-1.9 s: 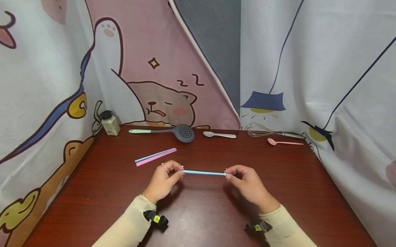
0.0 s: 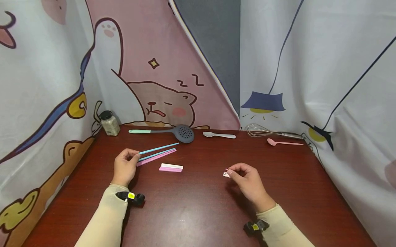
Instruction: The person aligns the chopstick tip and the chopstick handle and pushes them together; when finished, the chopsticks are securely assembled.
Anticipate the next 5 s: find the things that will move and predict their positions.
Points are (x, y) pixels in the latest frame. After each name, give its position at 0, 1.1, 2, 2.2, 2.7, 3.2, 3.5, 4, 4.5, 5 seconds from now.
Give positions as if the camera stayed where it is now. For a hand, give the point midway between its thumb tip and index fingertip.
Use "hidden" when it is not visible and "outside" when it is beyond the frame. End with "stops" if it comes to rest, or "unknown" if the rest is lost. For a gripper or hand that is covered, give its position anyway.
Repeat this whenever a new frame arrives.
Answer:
pink chopstick handle: (171, 170) (171, 170) (171, 170) (171, 170) (171, 170) (171, 170) (172, 170) (172, 171) (173, 174) (187, 173)
pink chopstick tip: hidden (234, 171) (234, 171) (234, 171) (234, 171) (236, 172) (236, 174) (236, 174) (235, 176) (222, 177)
left hand: (143, 154) (139, 159) (149, 158) (163, 164) (170, 167) (169, 172) (169, 171) (170, 172) (170, 175) (184, 176)
right hand: (233, 172) (239, 168) (245, 173) (243, 177) (242, 179) (245, 176) (247, 178) (248, 179) (248, 180) (235, 179)

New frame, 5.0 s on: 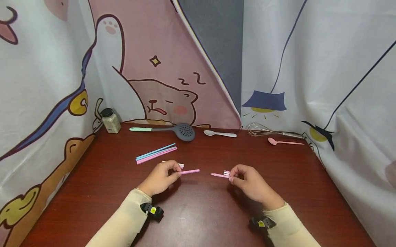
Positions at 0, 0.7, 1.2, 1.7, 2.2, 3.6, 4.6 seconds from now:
pink chopstick handle: (188, 172) (194, 175) (194, 172) (195, 175) (194, 169) (169, 155) (144, 151)
pink chopstick tip: (223, 176) (218, 174) (217, 173) (217, 176) (219, 171) (192, 152) (163, 145)
left hand: (185, 174) (191, 177) (189, 175) (190, 176) (189, 171) (163, 156) (138, 153)
right hand: (235, 178) (230, 175) (229, 176) (229, 176) (232, 172) (233, 170) (239, 168)

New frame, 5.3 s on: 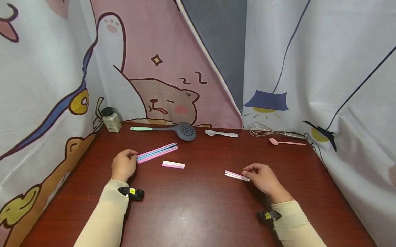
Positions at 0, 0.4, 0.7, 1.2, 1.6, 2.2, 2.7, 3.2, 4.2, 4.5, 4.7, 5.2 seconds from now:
pink chopstick handle: (173, 166) (173, 166) (173, 166) (174, 169) (172, 170) (186, 167) (195, 171) (196, 174) (196, 170) (197, 171) (197, 171) (194, 169)
pink chopstick tip: (236, 174) (236, 174) (236, 174) (237, 175) (238, 175) (228, 170) (221, 173) (222, 175) (221, 172) (222, 171) (221, 172) (218, 171)
left hand: (140, 154) (164, 161) (169, 166) (168, 171) (168, 172) (180, 170) (188, 172) (190, 174) (190, 170) (192, 172) (191, 172) (188, 169)
right hand: (248, 173) (248, 175) (249, 177) (250, 180) (251, 181) (241, 173) (233, 175) stops

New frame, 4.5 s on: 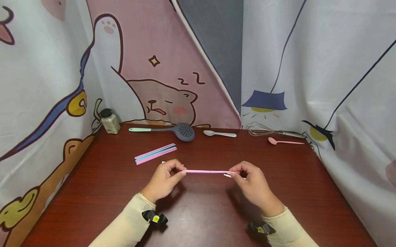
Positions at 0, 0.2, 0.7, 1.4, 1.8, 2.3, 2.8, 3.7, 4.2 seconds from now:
pink chopstick handle: (196, 172) (195, 171) (191, 169) (148, 148) (140, 150) (144, 153) stops
pink chopstick tip: (220, 172) (219, 173) (216, 172) (168, 142) (161, 144) stops
white chopstick handle: (173, 164) (173, 164) (173, 164) (173, 164) (173, 164) (173, 164) (173, 164) (174, 166) (176, 171)
left hand: (190, 172) (190, 173) (186, 170) (142, 152) (136, 152) (137, 155) (145, 154) (174, 167) (174, 174)
right hand: (234, 174) (234, 174) (233, 174) (238, 170) (237, 171) (238, 170) (245, 176) (248, 183) (248, 183)

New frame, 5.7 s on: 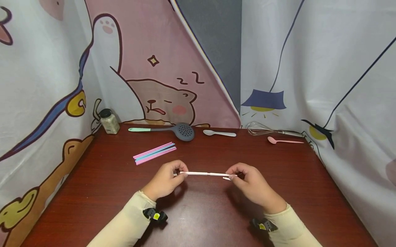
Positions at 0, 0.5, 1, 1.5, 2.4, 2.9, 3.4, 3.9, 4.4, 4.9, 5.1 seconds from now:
white chopstick handle: (197, 174) (198, 174) (198, 174) (195, 172) (157, 158) (152, 162) stops
white chopstick tip: (220, 175) (221, 175) (220, 176) (217, 174) (179, 158) (171, 156) stops
white chopstick handle: (175, 175) (175, 175) (175, 175) (175, 175) (175, 175) (175, 175) (175, 175) (177, 175) (179, 174) (191, 169) (194, 170)
white chopstick tip: (227, 178) (227, 178) (227, 178) (227, 178) (227, 178) (227, 178) (227, 178) (232, 180) (232, 181) (220, 171) (219, 172)
left hand: (191, 175) (192, 174) (192, 175) (189, 171) (155, 159) (148, 165) (156, 164) (175, 175) (176, 175) (187, 171) (189, 172)
right hand: (233, 176) (233, 176) (232, 177) (230, 176) (235, 170) (238, 171) (240, 177) (243, 185) (244, 185) (233, 175) (231, 175)

